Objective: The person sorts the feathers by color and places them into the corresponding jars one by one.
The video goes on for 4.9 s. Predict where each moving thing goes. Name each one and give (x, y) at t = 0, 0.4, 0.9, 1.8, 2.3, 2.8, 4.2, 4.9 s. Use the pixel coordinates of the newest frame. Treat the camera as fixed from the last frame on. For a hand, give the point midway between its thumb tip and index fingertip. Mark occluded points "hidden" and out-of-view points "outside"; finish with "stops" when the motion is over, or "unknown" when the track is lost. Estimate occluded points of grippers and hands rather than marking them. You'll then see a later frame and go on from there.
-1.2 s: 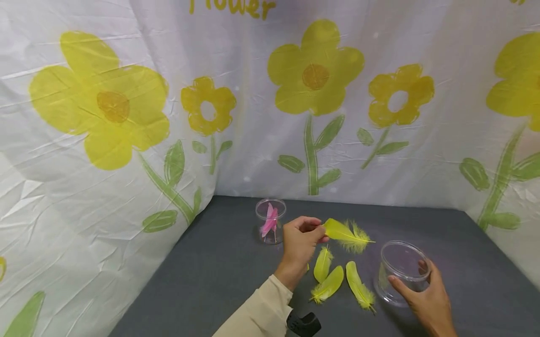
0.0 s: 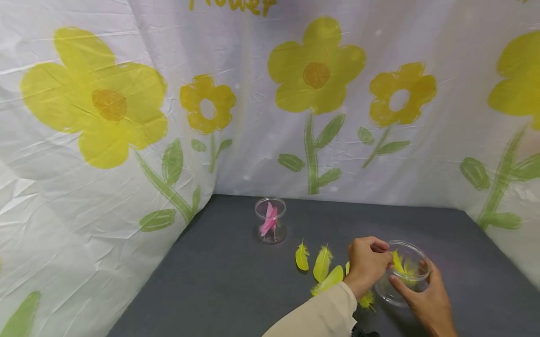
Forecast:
yellow feather: (401, 267) (386, 275) (386, 275) (386, 275) (386, 275) (386, 275) hidden hidden
yellow feather: (302, 257) (302, 257) (302, 257) (303, 252) (301, 251) (341, 235) hidden hidden
left hand: (386, 251) (370, 243) (298, 241) (295, 263) (288, 245) (322, 223) (338, 246) (305, 264)

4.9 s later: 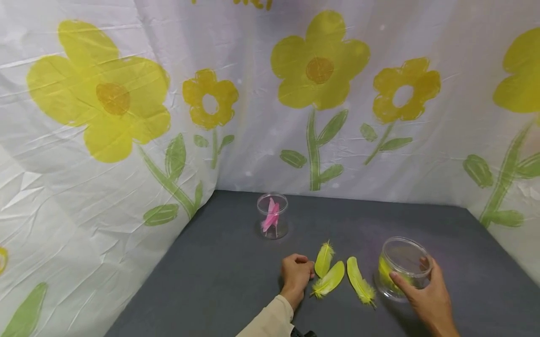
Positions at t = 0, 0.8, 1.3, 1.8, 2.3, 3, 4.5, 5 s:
yellow feather: (323, 259) (323, 259) (323, 259) (320, 257) (319, 254) (305, 249) (390, 249) hidden
left hand: (307, 260) (312, 265) (304, 252) (305, 263) (304, 256) (289, 248) (369, 235) (379, 242)

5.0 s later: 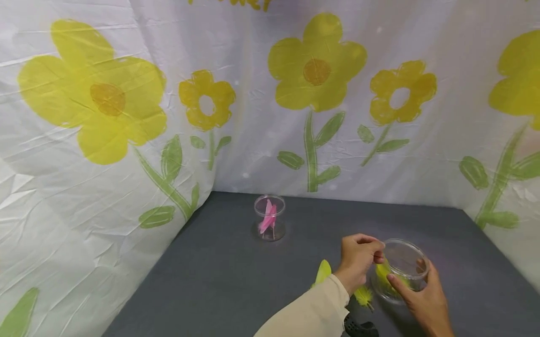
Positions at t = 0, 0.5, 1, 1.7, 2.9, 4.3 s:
yellow feather: (323, 273) (323, 273) (323, 273) (319, 280) (350, 232) hidden
left hand: (377, 243) (327, 238) (316, 248) (315, 258) (326, 213) (372, 238)

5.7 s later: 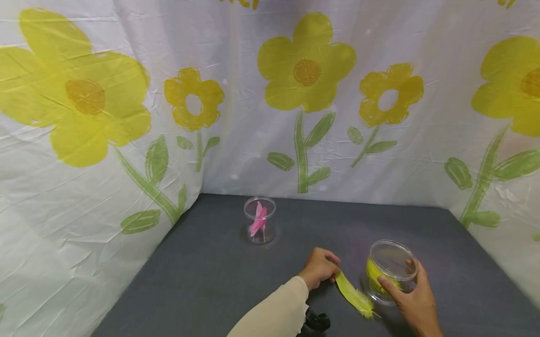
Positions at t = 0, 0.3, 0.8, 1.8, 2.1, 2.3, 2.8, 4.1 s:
yellow feather: (354, 294) (334, 270) (306, 261) (386, 233) (391, 259) (385, 263) (380, 259) hidden
large clear plastic jar: (390, 271) (389, 272) (390, 271) (391, 271) (391, 271) (390, 271) (390, 271) (369, 242)
left hand: (333, 267) (313, 250) (287, 240) (358, 206) (368, 231) (368, 239) (366, 239) (321, 249)
right hand: (392, 265) (392, 265) (392, 265) (392, 264) (392, 264) (392, 264) (392, 264) (368, 237)

